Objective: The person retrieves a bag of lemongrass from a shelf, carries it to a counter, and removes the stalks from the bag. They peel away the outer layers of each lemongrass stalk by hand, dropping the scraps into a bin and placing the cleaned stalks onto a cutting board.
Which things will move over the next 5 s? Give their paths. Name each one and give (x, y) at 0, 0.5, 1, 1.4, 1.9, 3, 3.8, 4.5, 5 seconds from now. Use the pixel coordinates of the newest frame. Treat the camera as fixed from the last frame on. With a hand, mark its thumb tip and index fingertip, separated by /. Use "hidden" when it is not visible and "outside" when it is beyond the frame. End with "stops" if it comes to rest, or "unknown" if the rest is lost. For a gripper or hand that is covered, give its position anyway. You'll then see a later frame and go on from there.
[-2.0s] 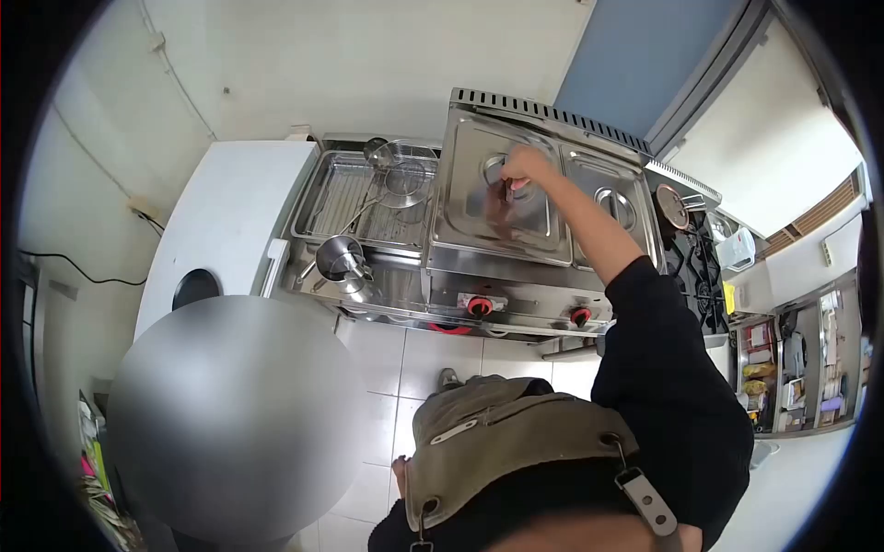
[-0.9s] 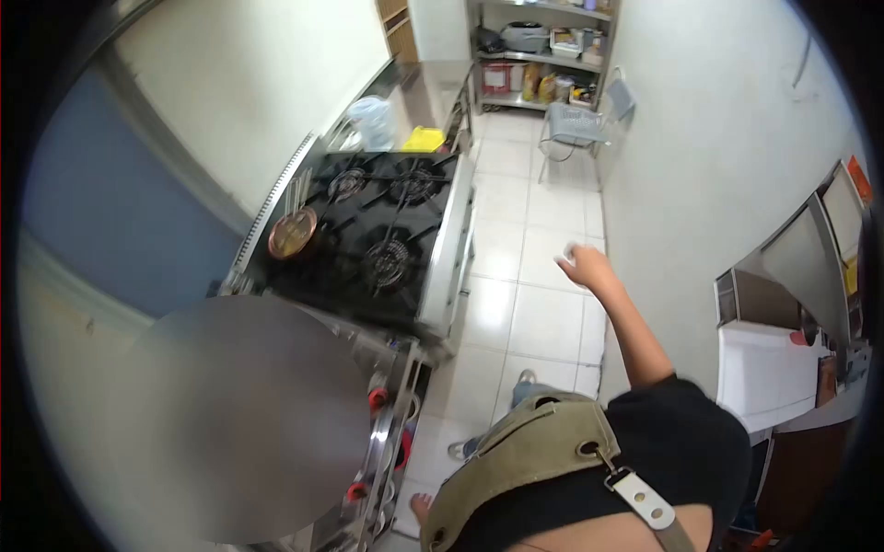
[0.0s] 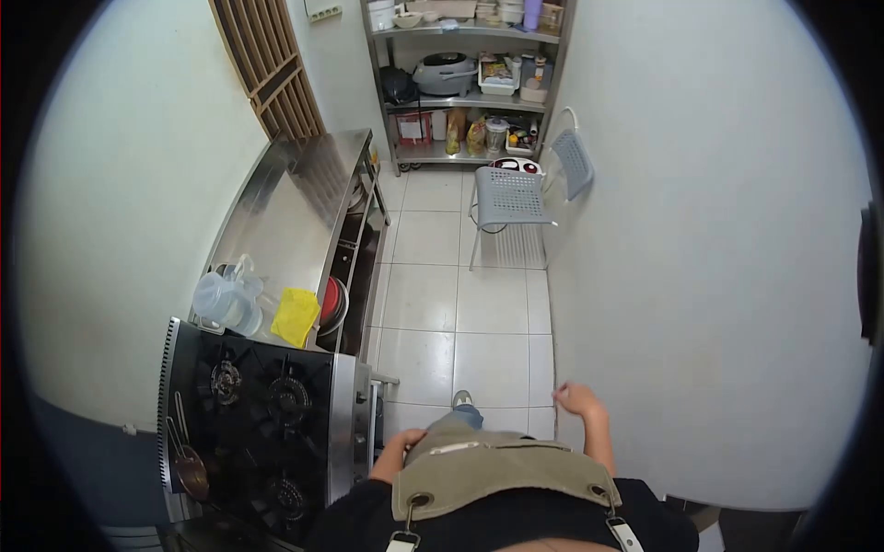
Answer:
light blue and white packet: hidden hidden (448, 23) (448, 23) (461, 40) (500, 57) stops
left hand: (428, 431)/(426, 432) (417, 318)/(417, 322) (401, 234)/(400, 238) (389, 201)/(389, 204) (399, 98)/(400, 100) (455, 20)/(453, 13) (435, 27)/(436, 24) stops
right hand: (552, 394)/(561, 390) (562, 251)/(570, 258) (486, 64)/(488, 64) (459, 22)/(461, 35) (470, 43)/(471, 48) (504, 62)/(505, 63) stops

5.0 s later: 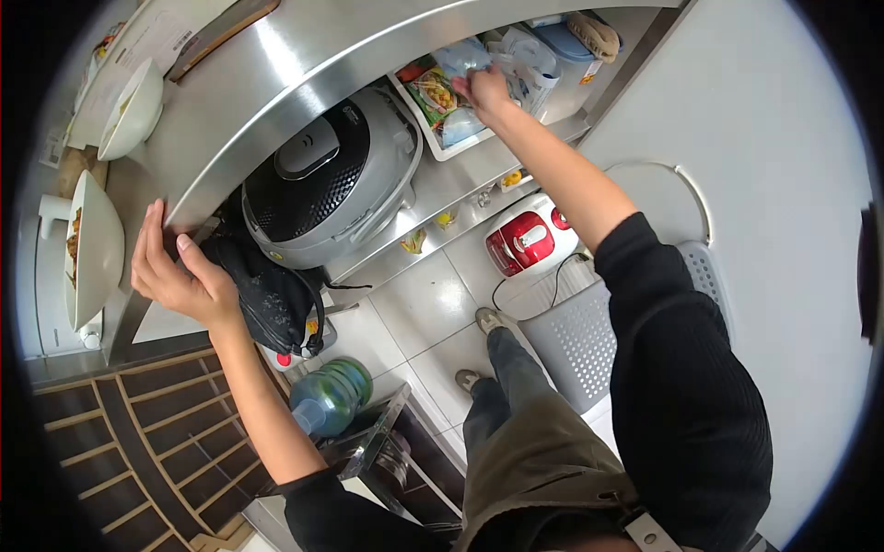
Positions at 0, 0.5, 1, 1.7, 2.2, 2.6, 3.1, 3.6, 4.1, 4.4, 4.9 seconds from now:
left hand: (178, 234)/(158, 201) (177, 232)/(157, 201) (179, 232)/(157, 202) (476, 496)/(446, 484) outside (645, 548)/(644, 544) (686, 499)/(682, 495) (682, 509)/(681, 505) outside (707, 532)/(704, 529) (731, 505)/(729, 504)
right hand: (468, 75)/(480, 62) (413, 70)/(406, 80) (450, 89)/(445, 69) (526, 355)/(507, 337) outside outside outside outside outside outside unknown

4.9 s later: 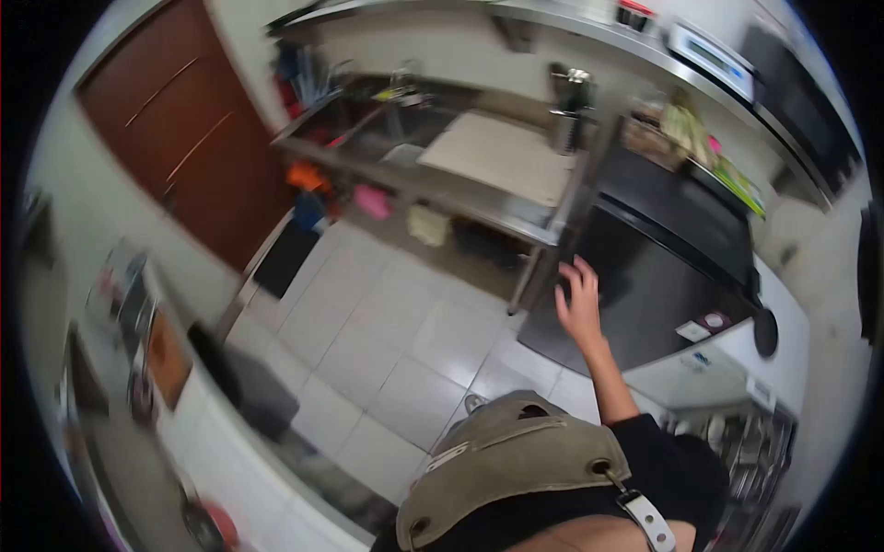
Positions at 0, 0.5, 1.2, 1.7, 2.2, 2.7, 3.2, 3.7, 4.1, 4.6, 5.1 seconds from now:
clear plastic tub of ginger roots: (649, 138) (649, 131) (646, 125) (662, 106) (669, 118) (665, 120) (672, 130) stops
left hand: (416, 470)/(418, 472) (342, 310)/(345, 310) (440, 152)/(443, 154) (663, 118)/(667, 109) (674, 140)/(677, 129) (672, 120)/(677, 110) (688, 124)/(690, 121) (693, 136)/(690, 132) (691, 142)/(689, 126) (685, 137)/(675, 117) (686, 131)/(671, 122)
right hand: (563, 293)/(567, 272) (673, 129)/(683, 129) (690, 148)/(694, 148) (686, 138)/(690, 138) (684, 138)/(690, 139) (690, 136)/(683, 141) (705, 142)/(705, 145) (701, 155)/(707, 147) (700, 154)/(706, 141) (711, 144)/(716, 132) (696, 140)/(703, 134)

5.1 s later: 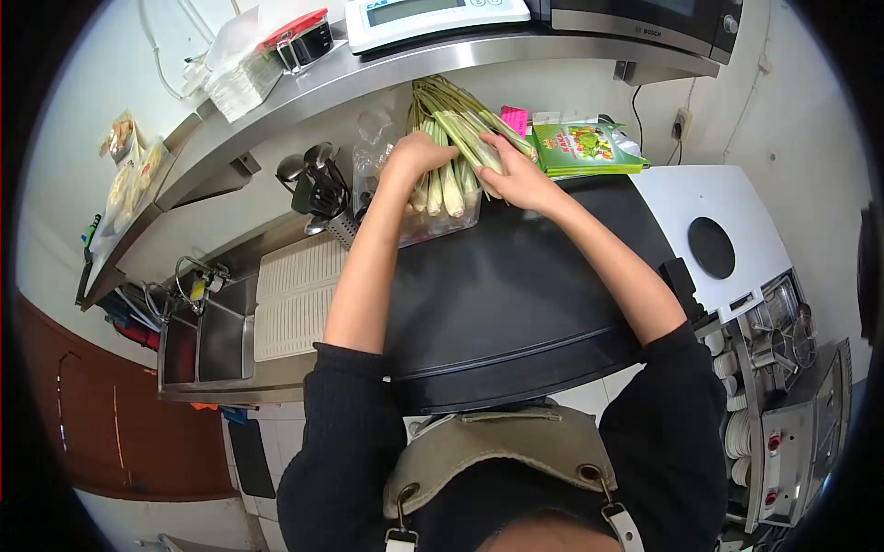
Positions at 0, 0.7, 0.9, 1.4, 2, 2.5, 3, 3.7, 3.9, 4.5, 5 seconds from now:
bunch of lemongrass: (447, 149) (451, 147) (450, 147) (447, 151) (428, 142) (454, 150) (541, 126) (458, 230) (387, 247) (340, 286) (345, 300)
left hand: (456, 154)/(432, 152) (454, 143)/(453, 147) (456, 138)/(459, 142) (462, 126)/(463, 131) (442, 107)/(453, 115) (458, 108)/(474, 113) (557, 92)/(555, 102) (477, 254)/(466, 218) (379, 262)/(393, 233) (313, 313)/(333, 270) (308, 315)/(321, 269)
right hand: (476, 167)/(485, 137) (477, 168)/(486, 135) (476, 163)/(484, 134) (472, 160)/(476, 127) (498, 139)/(512, 111) (487, 117)/(484, 113) (557, 113)/(534, 114) (480, 325)/(504, 231) (437, 320)/(426, 242) (404, 296)/(383, 272) (388, 302)/(393, 305)

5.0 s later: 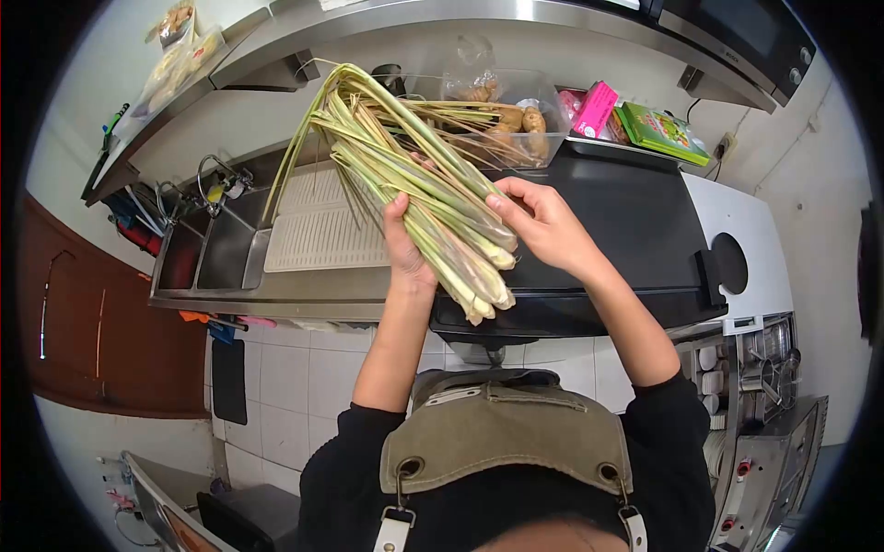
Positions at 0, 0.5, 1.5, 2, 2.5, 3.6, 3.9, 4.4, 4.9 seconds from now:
bunch of lemongrass: (418, 200) (416, 214) (320, 233) (314, 255) (363, 255) (364, 234) (377, 236) (365, 226) (319, 245)
lemongrass stalk with bent leaves: (439, 149) (450, 167) (562, 176) (586, 192) (490, 206) stops
lemongrass stalk with bent leaves: hidden hidden hidden hidden hidden (359, 166) (361, 173) (324, 139) (276, 128)
left hand: (402, 192)/(417, 155) (386, 206)/(406, 164) (281, 219)/(296, 189) (273, 238)/(290, 213) (328, 231)/(344, 208) (358, 221)/(368, 196) (354, 225)/(379, 193) (358, 224)/(365, 192) (318, 256)/(336, 218)
right hand: (492, 199)/(486, 207) (503, 192)/(482, 209) (616, 242)/(619, 224) (649, 249)/(652, 229) (638, 204)/(635, 181) (384, 169)/(405, 166) (377, 164)/(399, 168) (311, 124)/(338, 135) (269, 111)/(270, 114)

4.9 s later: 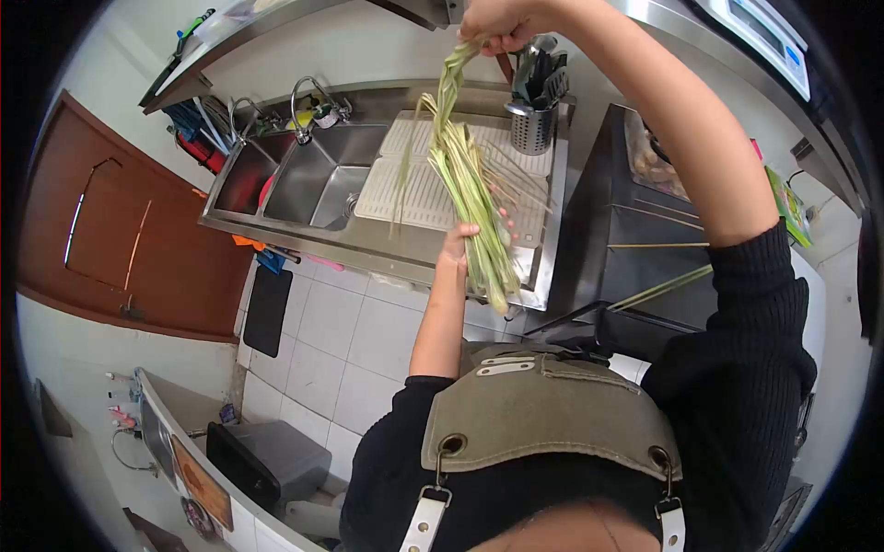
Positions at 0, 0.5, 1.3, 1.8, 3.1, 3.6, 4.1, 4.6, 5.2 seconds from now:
bunch of lemongrass: (472, 214) (431, 246) (361, 259) (327, 251) (300, 352) (273, 424) (276, 361) (347, 244) (459, 182)
lemongrass stalk with bent leaves: (691, 276) (691, 276) (691, 276) (691, 276) (656, 118) (464, 160) (451, 144) (352, 152) hidden
lemongrass stalk with bent leaves: (454, 66) (423, 53) (442, 71) (418, 193) (401, 188) stops
thin short lemongrass stalk: hidden (419, 128) (400, 161) stops
left hand: (476, 228)/(492, 188) (424, 261)/(449, 231) (359, 278)/(366, 264) (333, 273)/(333, 256) (300, 361)/(295, 341) (275, 431)/(268, 420) (272, 377)/(265, 363) (349, 280)/(361, 258) (462, 239)/(475, 220)
right hand: (474, 45)/(481, 50) (425, 38)/(432, 38) (445, 77)/(452, 80) (434, 192)/(432, 172) (661, 196)/(664, 180) (488, 179)/(504, 175) (451, 170)/(458, 162) (325, 175)/(313, 118) (442, 180)/(444, 127)

